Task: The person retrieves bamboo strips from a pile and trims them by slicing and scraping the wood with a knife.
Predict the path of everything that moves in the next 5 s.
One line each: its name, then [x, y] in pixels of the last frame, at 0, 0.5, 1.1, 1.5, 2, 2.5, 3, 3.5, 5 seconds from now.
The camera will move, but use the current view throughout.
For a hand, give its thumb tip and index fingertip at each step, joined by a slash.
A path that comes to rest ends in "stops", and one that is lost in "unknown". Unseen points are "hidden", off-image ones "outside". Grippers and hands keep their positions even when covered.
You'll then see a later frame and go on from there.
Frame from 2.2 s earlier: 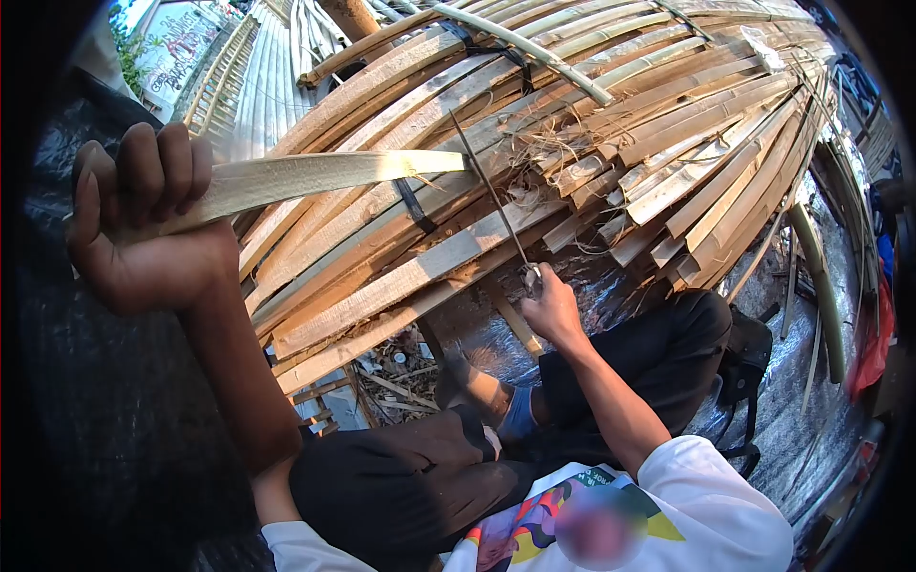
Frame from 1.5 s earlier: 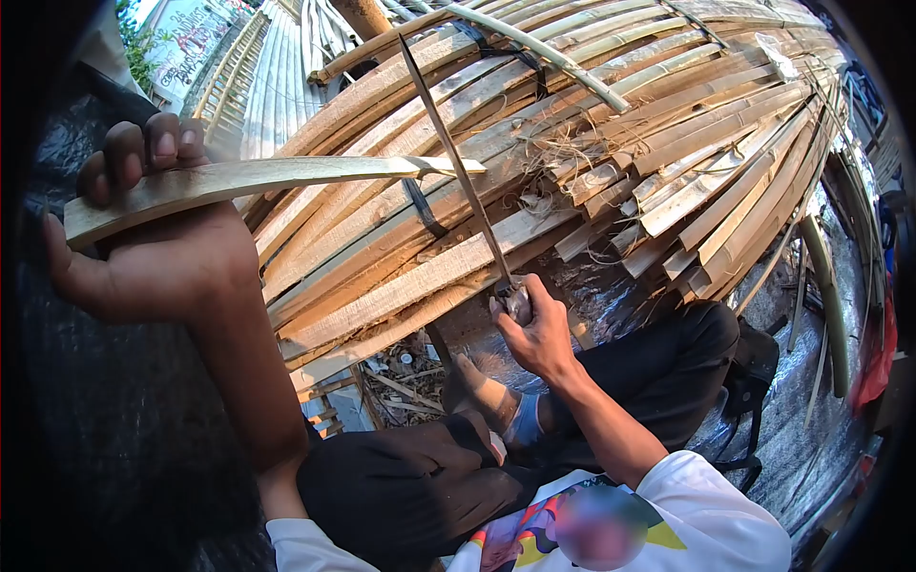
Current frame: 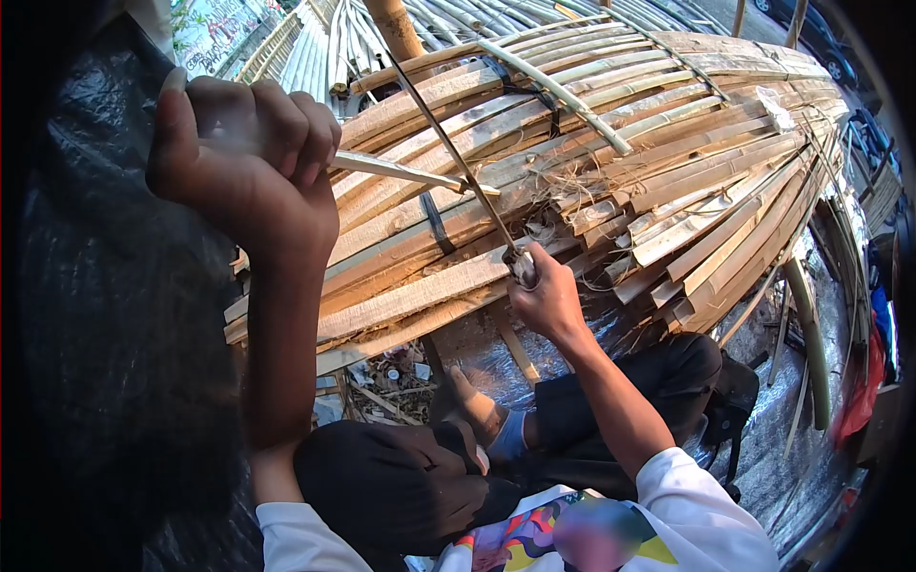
long machete knife: [468, 174] [523, 202] [490, 159] [476, 154] [489, 163] [512, 178] [499, 176] [497, 146] [551, 126]
flat bamboo strip: [358, 163] [344, 166] [377, 158] [382, 158] [365, 156] [364, 159] [384, 161] [416, 170] [399, 187]
left hand: [162, 92]/[242, 126] [156, 112]/[225, 143] [146, 130]/[222, 155] [144, 144]/[255, 145] [162, 113]/[243, 140] [161, 123]/[254, 139] [158, 198]/[257, 180] [190, 292]/[295, 238] [187, 204]/[284, 196]
right hand: [516, 274]/[524, 262] [536, 279]/[541, 270] [525, 260]/[531, 248] [519, 263]/[524, 253] [532, 268]/[539, 255] [543, 268]/[544, 254] [528, 276]/[531, 262] [528, 264]/[530, 253] [548, 256]/[552, 241]

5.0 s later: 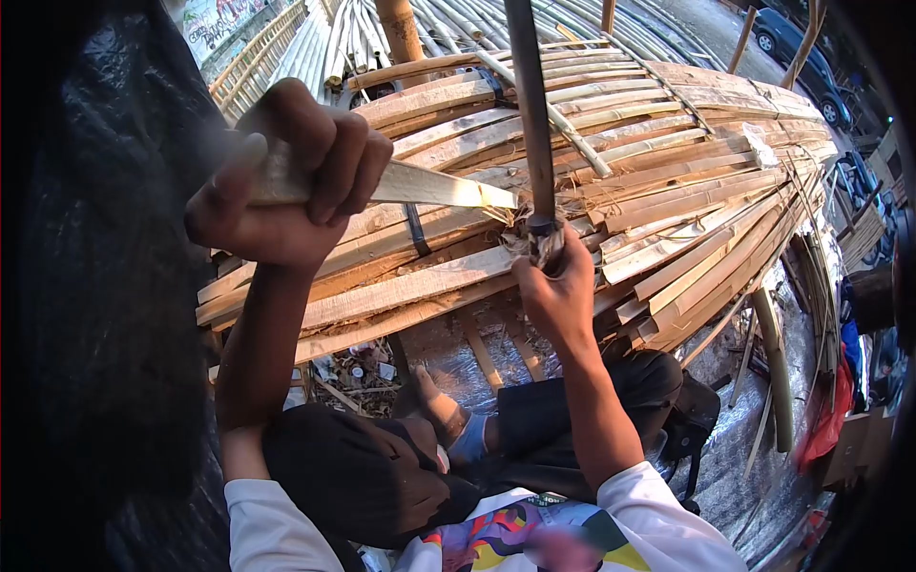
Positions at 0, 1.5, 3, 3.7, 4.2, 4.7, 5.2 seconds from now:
long machete knife: [537, 143] [505, 199] [508, 189] [498, 133] [523, 146] [528, 145] [519, 151]
flat bamboo strip: [401, 183] [373, 206] [448, 197] [426, 178] [425, 190] [433, 179] [400, 166]
left hand: [210, 170]/[295, 178] [252, 130]/[327, 152] [250, 265]/[330, 225] [210, 220]/[292, 194] [224, 256]/[306, 216] [231, 247]/[324, 218] [211, 187]/[272, 179]
right hand: [521, 264]/[526, 251] [520, 292]/[525, 276] [505, 283]/[512, 268] [495, 249]/[507, 234] [498, 253]/[510, 238] [495, 263]/[508, 256] [498, 266]/[503, 258]

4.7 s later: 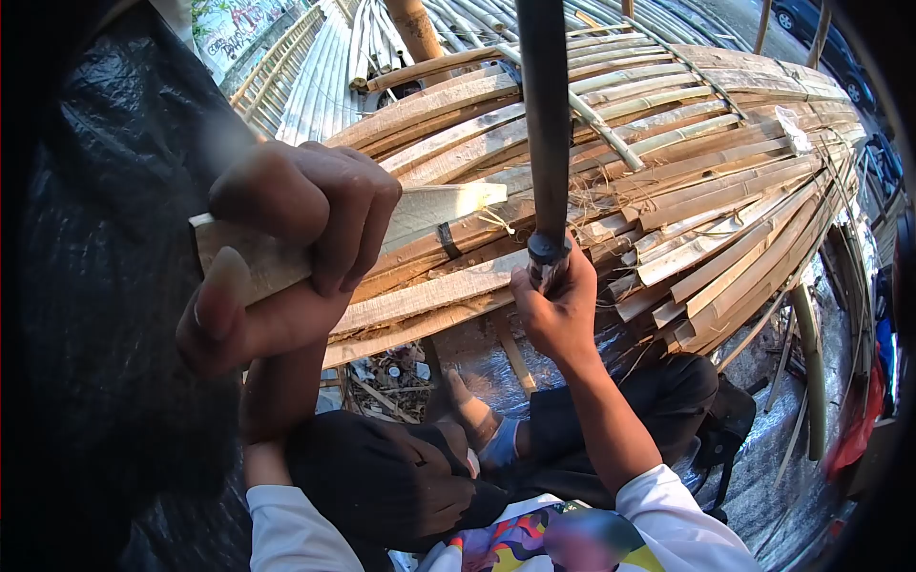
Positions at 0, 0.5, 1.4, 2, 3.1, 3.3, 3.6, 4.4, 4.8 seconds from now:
long machete knife: [548, 143] [541, 149] [454, 161] [515, 172] [463, 175] [469, 180] [479, 184] [484, 167] [480, 173]
flat bamboo strip: [409, 212] [384, 191] [340, 208] [349, 196] [344, 183] [343, 178] [344, 182] [353, 160] [349, 161]
left hand: [194, 316]/[299, 262] [176, 250]/[249, 221] [155, 268]/[222, 228] [153, 246]/[229, 222] [160, 146]/[215, 173] [166, 137]/[217, 157] [171, 139]/[226, 176] [176, 121]/[224, 142] [180, 106]/[221, 141]
right hand: [518, 272]/[532, 265] [524, 273]/[530, 264] [493, 271]/[502, 257] [503, 286]/[509, 278] [497, 287]/[504, 273] [511, 280]/[516, 264] [510, 280]/[516, 265] [512, 284]/[523, 269] [521, 294]/[528, 276]

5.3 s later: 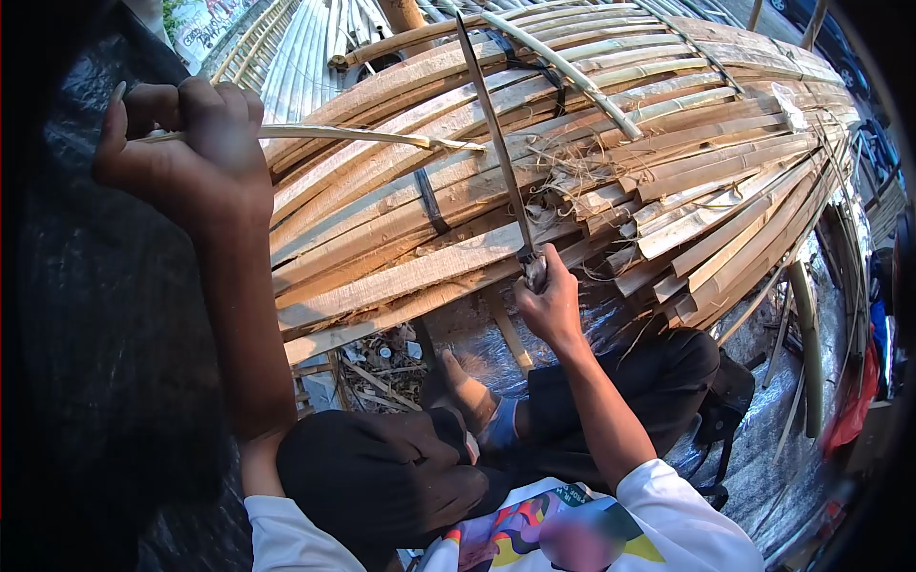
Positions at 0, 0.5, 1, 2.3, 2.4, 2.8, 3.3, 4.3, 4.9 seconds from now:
long machete knife: [504, 160] [497, 158] [499, 194] [507, 192] [511, 172] [548, 125] [579, 69] outside [396, 119]
flat bamboo strip: [315, 132] [316, 129] [312, 129] [316, 247] [322, 266] [396, 262] [407, 227] [291, 111] [292, 101]
left hand: [126, 94]/[171, 124] [124, 102]/[172, 125] [125, 90]/[172, 126] [174, 299]/[200, 307] [197, 311]/[220, 318] [255, 338]/[266, 340] [288, 377]/[286, 341] [218, 10]/[236, 3] [230, 50]/[227, 26]
right hand: [527, 282]/[535, 265] [528, 276]/[536, 261] [529, 284]/[538, 267] [508, 295]/[517, 280] [502, 275]/[515, 256] [498, 203]/[506, 199] [491, 109]/[505, 122] [374, 85]/[405, 73] [451, 322]/[469, 275]

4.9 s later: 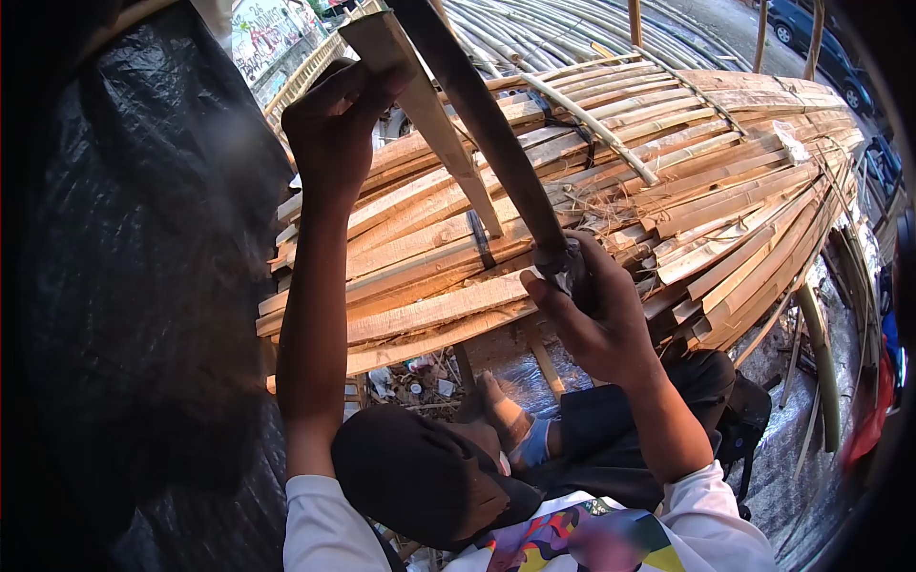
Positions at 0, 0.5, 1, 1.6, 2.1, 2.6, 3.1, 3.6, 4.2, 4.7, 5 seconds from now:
long machete knife: [501, 150] [510, 156] [507, 163] [505, 220] [481, 178] [498, 171] [487, 210] [492, 166] [463, 195] [456, 194] [506, 166]
flat bamboo strip: [434, 126] [429, 138] [441, 138] [444, 140] [419, 137] [417, 144] [404, 148] [398, 164] [408, 162] [411, 170] [426, 160]
left hand: [396, 79]/[389, 60] [375, 105]/[373, 84] [397, 100]/[392, 77] [375, 74]/[369, 62] [349, 93]/[367, 76] [357, 104]/[361, 93] [339, 106]/[355, 103] [280, 163]/[355, 132] [367, 154]/[375, 139] [376, 131]/[383, 128] [385, 119]/[397, 114]
right hand: [530, 286]/[540, 259] [550, 288]/[555, 250] [532, 292]/[540, 263] [536, 279]/[549, 268] [521, 254]/[526, 241] [541, 242]/[547, 227] [535, 275]/[541, 262] [515, 276]/[524, 239] [516, 286]/[519, 249] [509, 274]/[512, 252] [531, 260]/[526, 240]

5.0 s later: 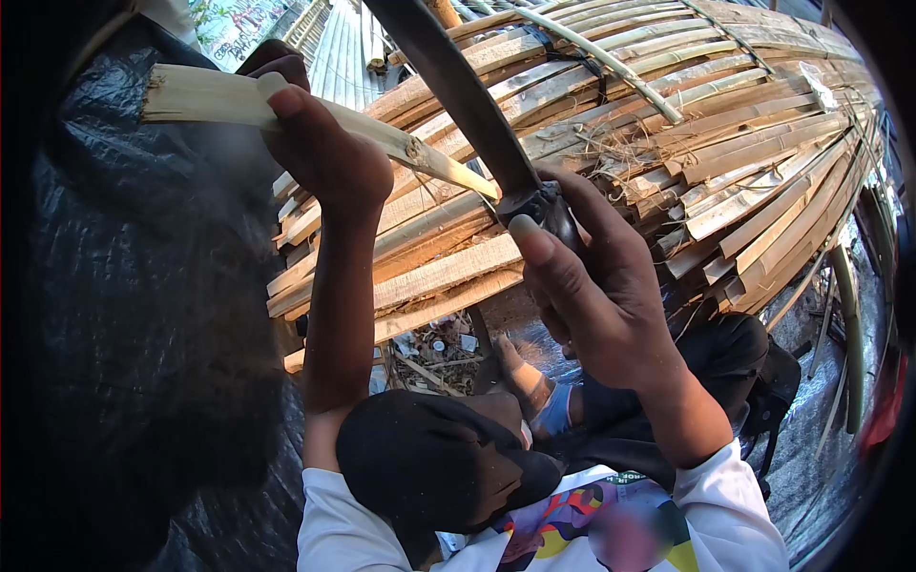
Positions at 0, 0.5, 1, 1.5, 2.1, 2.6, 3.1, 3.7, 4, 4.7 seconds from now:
long machete knife: [475, 114] [474, 108] [455, 117] [450, 172] [485, 181] [469, 157] [459, 135] [486, 150] [441, 115] [444, 147]
flat bamboo strip: [358, 127] [357, 122] [351, 122] [357, 138] [340, 143] [362, 97] [367, 93] [358, 93] [361, 79] [357, 103]
left hand: [274, 95]/[319, 76] [275, 82]/[307, 102] [263, 102]/[315, 82] [262, 102]/[313, 97] [241, 117]/[294, 96] [267, 65]/[298, 51] [320, 45]/[311, 53] [301, 48]/[307, 55] [302, 44]/[307, 50] [281, 44]/[286, 45]
right hand: [518, 244]/[515, 210] [511, 231]/[502, 202] [498, 239]/[490, 213] [495, 263]/[503, 229] [507, 259]/[517, 253] [501, 286]/[507, 251] [492, 253]/[503, 224] [527, 226]/[533, 214] [489, 209]/[489, 191] [482, 225]/[493, 216]

